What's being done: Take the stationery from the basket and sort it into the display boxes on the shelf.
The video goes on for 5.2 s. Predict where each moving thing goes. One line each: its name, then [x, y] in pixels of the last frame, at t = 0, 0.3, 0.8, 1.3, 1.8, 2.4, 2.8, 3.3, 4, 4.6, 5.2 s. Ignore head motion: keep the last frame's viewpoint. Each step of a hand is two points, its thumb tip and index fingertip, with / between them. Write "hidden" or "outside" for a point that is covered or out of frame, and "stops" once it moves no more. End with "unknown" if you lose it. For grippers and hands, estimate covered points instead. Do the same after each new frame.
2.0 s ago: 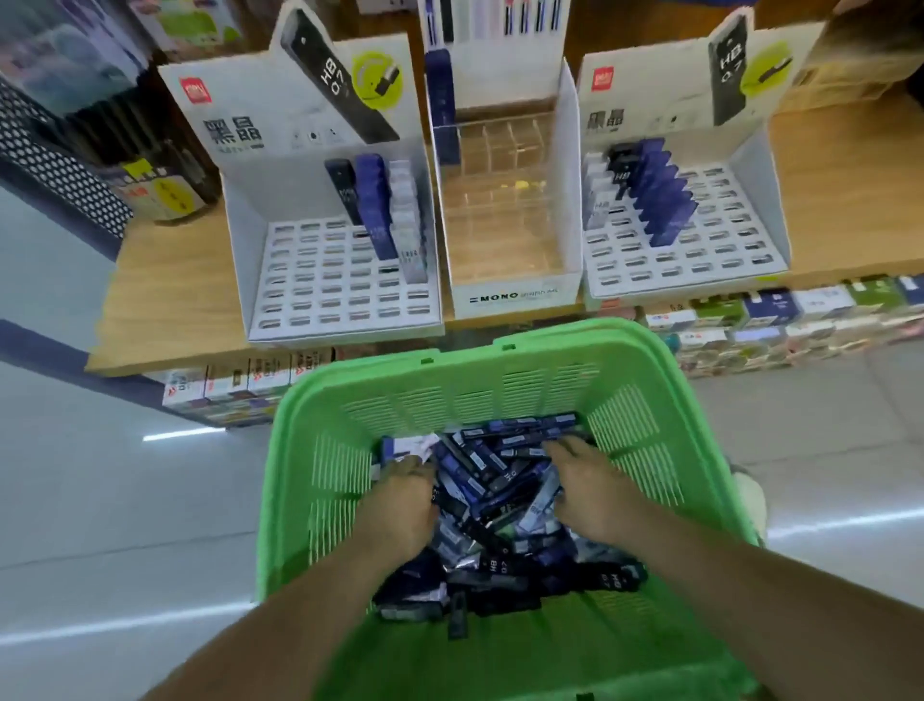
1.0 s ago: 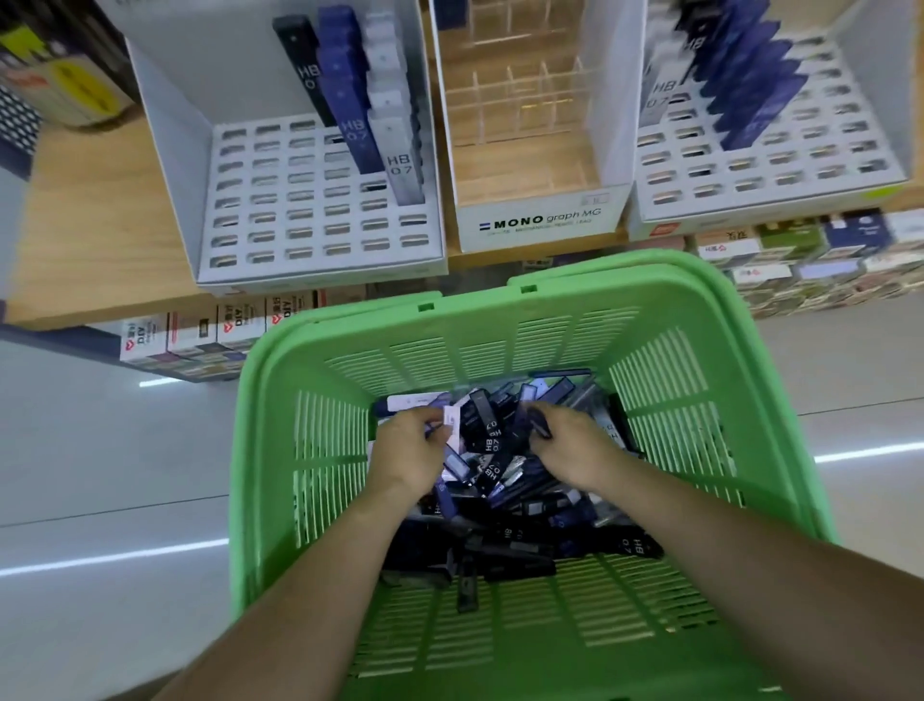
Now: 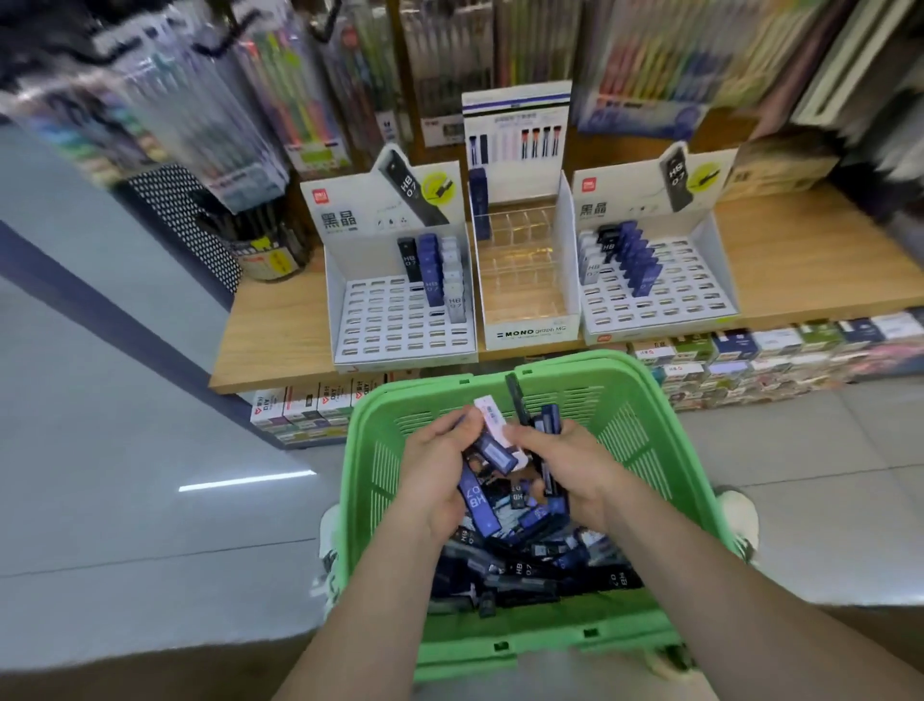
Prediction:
blue pencil lead case: [495, 452] [481, 432] [481, 355] [510, 279] [559, 251] [492, 203] [428, 212] [571, 171] [665, 258] [677, 266] hidden
blue pencil lead case: [478, 500] [481, 485] [472, 393] [577, 253] [616, 239] [615, 242] [556, 245] [639, 209] [732, 245] [725, 233] [687, 246]
pale pink lead case: [498, 429] [516, 443] [509, 407] hidden hidden hidden hidden [652, 193] [752, 230] [751, 221] [746, 184]
black pencil lead case: [520, 408] [510, 390] [508, 376] [587, 220] [620, 200] [616, 203] [556, 211] [652, 174] [759, 213] [758, 199] [752, 160]
blue pencil lead case: [550, 437] [541, 439] [543, 437] [628, 310] [675, 276] [665, 270] [601, 261] [692, 225] [780, 266] [789, 255] [783, 222]
left hand: [480, 417]/[485, 413] [448, 396]/[465, 369] [465, 304]/[462, 278] [474, 263]/[467, 257] [510, 241]/[520, 259] [447, 217]/[461, 198] [401, 211]/[418, 201] [537, 184]/[546, 167] [645, 276]/[650, 262] [662, 248]/[684, 204] [708, 255]/[697, 281]
right hand: [498, 431]/[509, 441] [486, 433]/[489, 442] [468, 441]/[484, 436] [533, 287]/[537, 296] [580, 265]/[578, 275] [593, 248]/[598, 249] [531, 232]/[540, 255] [623, 216]/[630, 222] [724, 241]/[728, 256] [721, 237]/[736, 241] [709, 189]/[706, 213]

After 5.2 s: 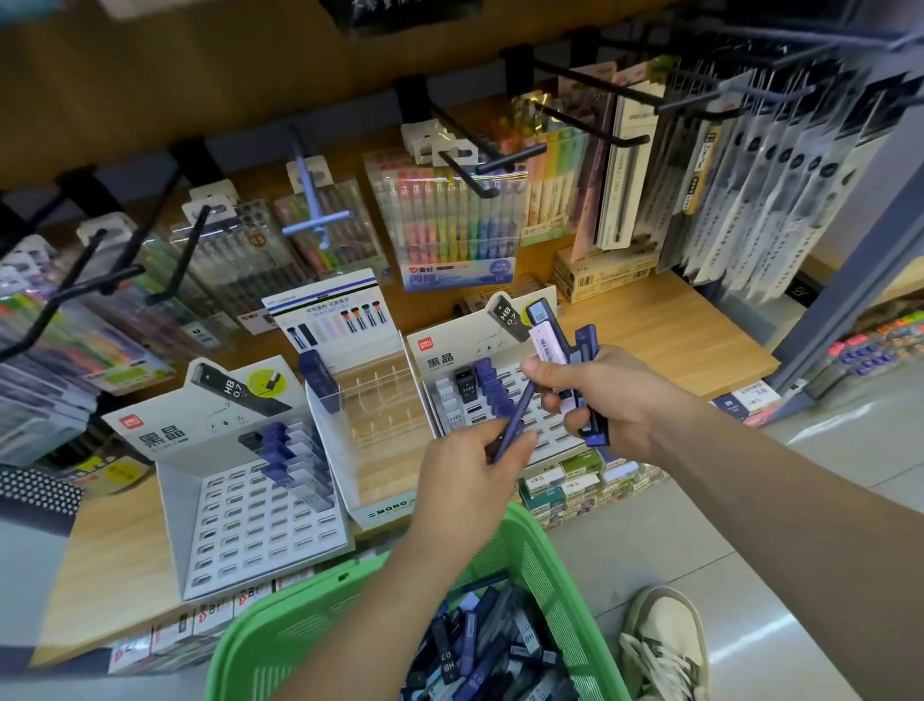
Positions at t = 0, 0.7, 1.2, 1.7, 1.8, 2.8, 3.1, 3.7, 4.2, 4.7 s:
blue pencil lead case: [513, 421] [237, 461] [267, 480] [278, 487] [278, 485] [281, 491] stops
pale pink lead case: [550, 351] [419, 419] [404, 434] [394, 444] [392, 445] [351, 470] [315, 413] [339, 375] [344, 376] [336, 370]
black pencil lead case: [549, 328] [402, 386] [382, 401] [369, 412] [368, 412] [335, 403] [376, 379] [422, 360] [386, 381] [335, 415]
blue pencil lead case: [592, 384] [455, 427] [436, 441] [431, 447] [432, 447] [400, 448] [435, 426] [465, 410] [455, 412] [433, 426]
left hand: [532, 429]/[532, 454] [239, 447]/[228, 437] [272, 484]/[264, 470] [261, 482]/[270, 476] [258, 477]/[267, 474] [318, 467]/[315, 420] [281, 400]/[285, 376] [327, 354]/[336, 345] [332, 342]/[334, 334] [290, 396]/[300, 389]
right hand: [514, 368]/[527, 376] [387, 410]/[394, 415] [371, 428]/[373, 439] [371, 454]/[370, 447] [367, 455]/[370, 451] [315, 457]/[326, 450] [368, 409]/[361, 426] [411, 387]/[408, 390] [384, 396]/[396, 384] [361, 402]/[359, 417]

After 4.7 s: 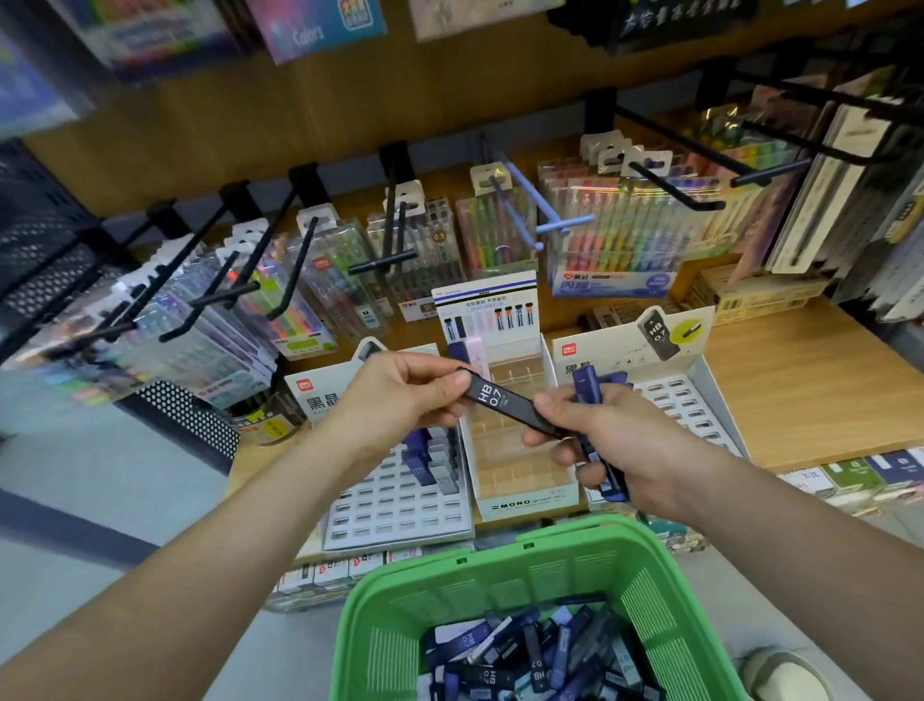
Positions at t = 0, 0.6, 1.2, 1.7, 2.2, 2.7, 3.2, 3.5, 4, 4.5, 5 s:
black pencil lead case: [511, 405] [363, 423] [391, 436] stops
black pencil lead case: [589, 447] [541, 453] [533, 445] [525, 443] [510, 442] [480, 433] [599, 405] [605, 407] [609, 410] hidden hidden
blue pencil lead case: [599, 431] [573, 447] [575, 450] [573, 447] [568, 448] [570, 448] [724, 429] [739, 438] [723, 434] [690, 415] [601, 404]
left hand: [469, 381]/[481, 376] [341, 413]/[350, 401] [373, 432]/[386, 419] [375, 414]/[387, 408] [471, 423]/[477, 419] [445, 412]/[458, 412] [592, 391]/[594, 381] [605, 391]/[600, 389] [601, 391]/[607, 385] [677, 440]/[691, 410] [576, 415]/[587, 426]
right hand: [530, 397]/[522, 411] [515, 428]/[500, 434] [507, 414]/[492, 438] [502, 435]/[493, 433] [491, 413]/[491, 430] [536, 452]/[513, 437] [711, 416]/[700, 416] [732, 423]/[716, 421] [731, 435]/[731, 414] [691, 422]/[708, 401] [608, 411]/[611, 400]

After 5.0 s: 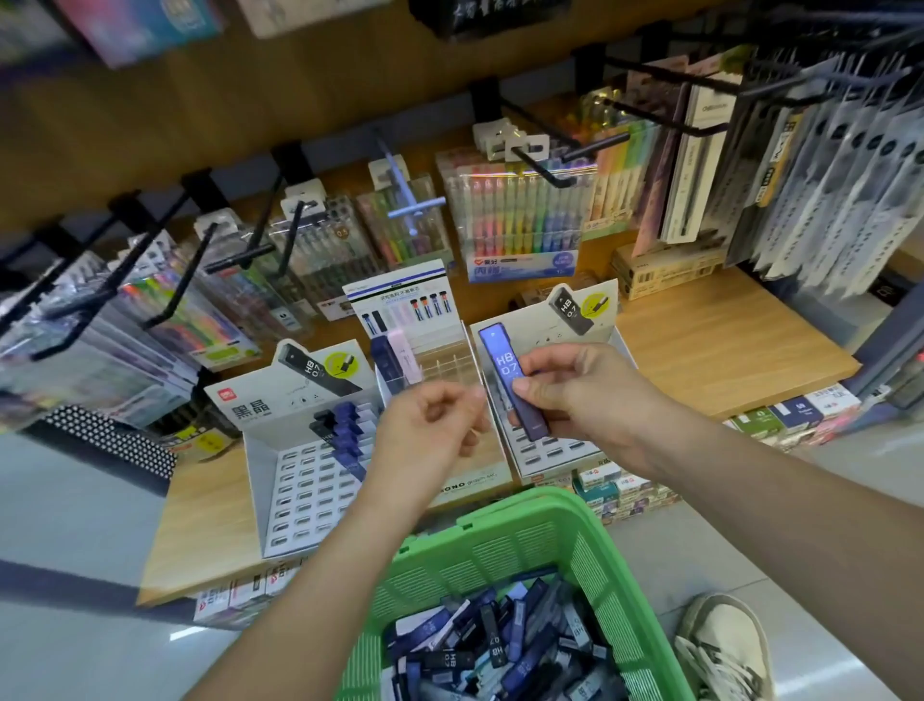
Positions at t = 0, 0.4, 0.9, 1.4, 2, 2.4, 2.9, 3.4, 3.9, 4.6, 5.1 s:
blue pencil lead case: [514, 382] [414, 412] [329, 479] [339, 482] [351, 473] stops
black pencil lead case: hidden hidden hidden hidden hidden hidden hidden hidden [433, 658] [379, 636] [317, 614]
translucent grey lead case: hidden hidden hidden hidden hidden hidden hidden hidden [558, 695] [473, 696] [458, 656]
translucent grey lead case: hidden hidden hidden hidden hidden hidden hidden hidden hidden [474, 639] [475, 588]
translucent grey lead case: hidden hidden hidden hidden hidden hidden hidden hidden [465, 671] [438, 636] [449, 562]
bunch of black, grey and blue lead cases: hidden hidden hidden hidden hidden hidden hidden hidden [514, 618] [482, 580] [491, 531]
left hand: [478, 392]/[489, 402] [375, 372]/[376, 367] [310, 468]/[310, 461] [327, 474]/[333, 464] [341, 466]/[343, 468] [345, 521]/[354, 525] outside/[435, 664] outside [458, 680]/[465, 670] [445, 610]/[434, 610] [372, 546]/[386, 521]
right hand: [507, 386]/[507, 375] [443, 423]/[444, 418] [434, 531]/[405, 517] [431, 513]/[404, 493] [427, 510]/[412, 517] [453, 544]/[446, 549] outside/[521, 607] [558, 682]/[527, 640] [488, 658]/[510, 657] [426, 604]/[423, 605] [427, 541]/[423, 554]

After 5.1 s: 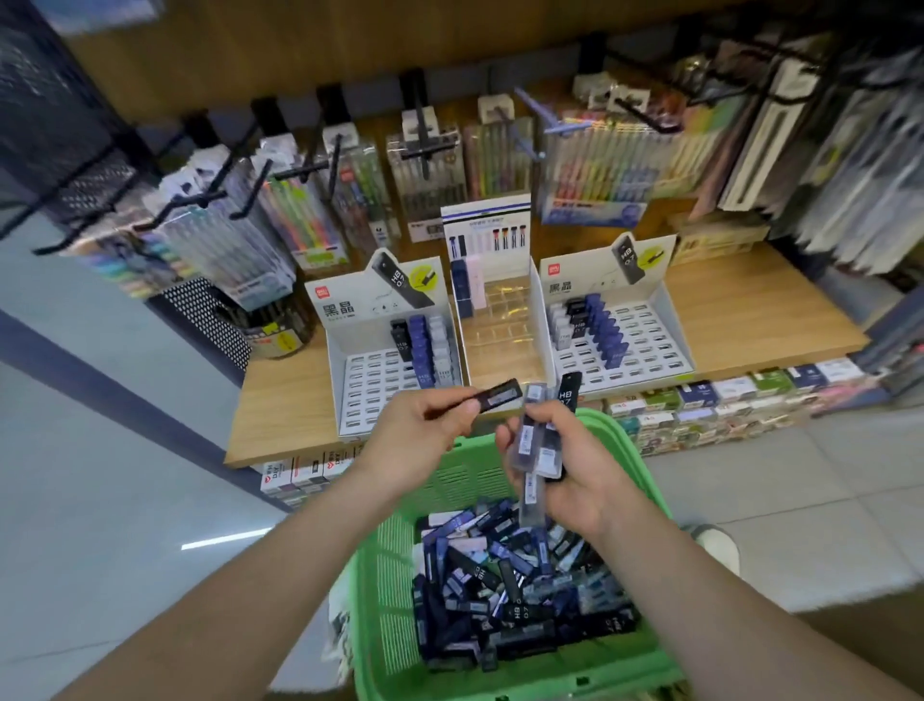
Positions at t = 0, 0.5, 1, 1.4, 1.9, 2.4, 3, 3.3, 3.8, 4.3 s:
black pencil lead case: [488, 399] [477, 365] [472, 365] [574, 312] [586, 320] stops
translucent grey lead case: [531, 491] [570, 439] [632, 408] [683, 359] [702, 349] [688, 346] [663, 350] [629, 327] [626, 371] [457, 345]
translucent grey lead case: [549, 447] [557, 389] [615, 361] [687, 314] [713, 304] [706, 303] [722, 290] [683, 322] [667, 348] [610, 336]
translucent grey lead case: [528, 426] [536, 353] [593, 330] [669, 311] [694, 300] [691, 295] [701, 287] [659, 285] [640, 302] [594, 317]
bunch of black, grey and blue lead cases: [566, 406] [556, 326] [607, 304] [703, 275] [734, 267] [739, 268] [763, 261] [678, 260] [645, 278] [604, 279]
left hand: [473, 404]/[483, 389] [475, 376]/[474, 333] [447, 367]/[450, 350] [561, 303]/[566, 289] [584, 315]/[588, 307] [630, 311]/[633, 321] [661, 387]/[648, 360] [625, 355]/[642, 341] [620, 318]/[618, 328] [448, 318]/[449, 315]
right hand: [512, 409]/[508, 419] [499, 376]/[510, 363] [562, 345]/[565, 347] [643, 283]/[650, 293] [670, 272]/[675, 281] [670, 268]/[671, 276] [696, 248]/[685, 258] [624, 302]/[620, 298] [605, 351]/[614, 326] [559, 302]/[564, 315]

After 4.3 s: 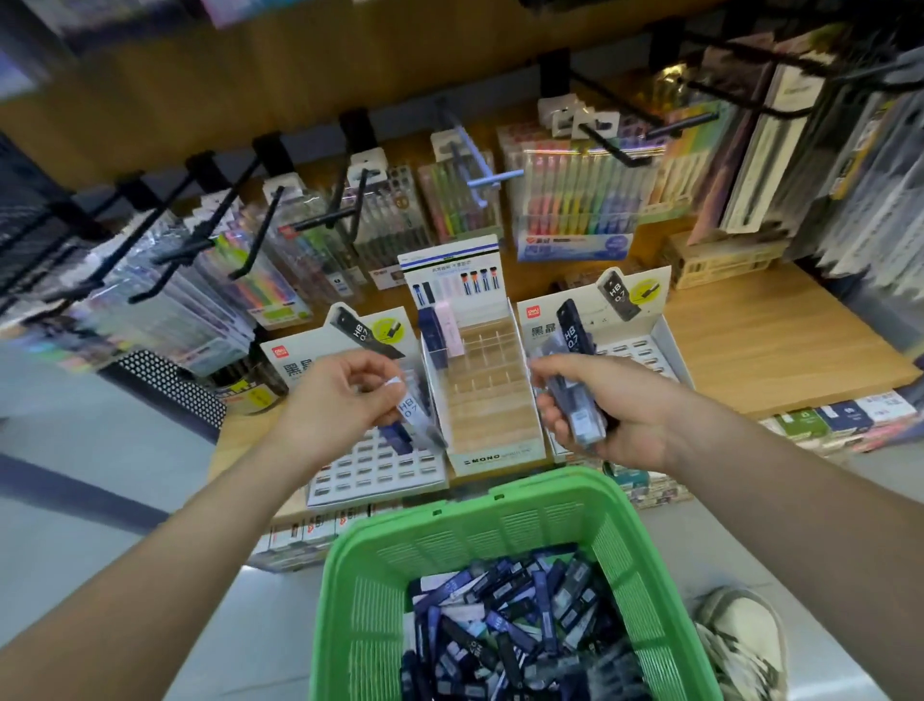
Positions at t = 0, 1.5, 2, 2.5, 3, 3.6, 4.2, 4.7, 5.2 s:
translucent grey lead case: [414, 415] [395, 449] [395, 449] hidden hidden hidden hidden hidden hidden
translucent grey lead case: [580, 411] [486, 428] [417, 405] [406, 447] [409, 457] [401, 469] hidden hidden hidden
translucent grey lead case: [563, 384] [512, 437] [513, 450] [507, 431] [510, 431] [487, 433] [452, 388] [462, 434] [548, 378]
bunch of black, grey and blue lead cases: [572, 340] [494, 369] [482, 387] [499, 381] [509, 377] [500, 377] [494, 372] [515, 397] [654, 337]
left hand: [401, 386]/[402, 382] [454, 377]/[464, 375] [386, 384]/[390, 367] [389, 437]/[400, 425] [400, 437]/[415, 428] [444, 408]/[456, 397] [442, 400]/[456, 428] [463, 404]/[457, 394] [545, 375]/[545, 365]
right hand: [521, 368]/[528, 383] [445, 430]/[452, 411] [436, 412]/[449, 432] [463, 413]/[462, 414] [473, 406]/[467, 414] [447, 411]/[461, 411] [433, 393]/[443, 391] [467, 430]/[482, 424] [613, 340]/[604, 336]

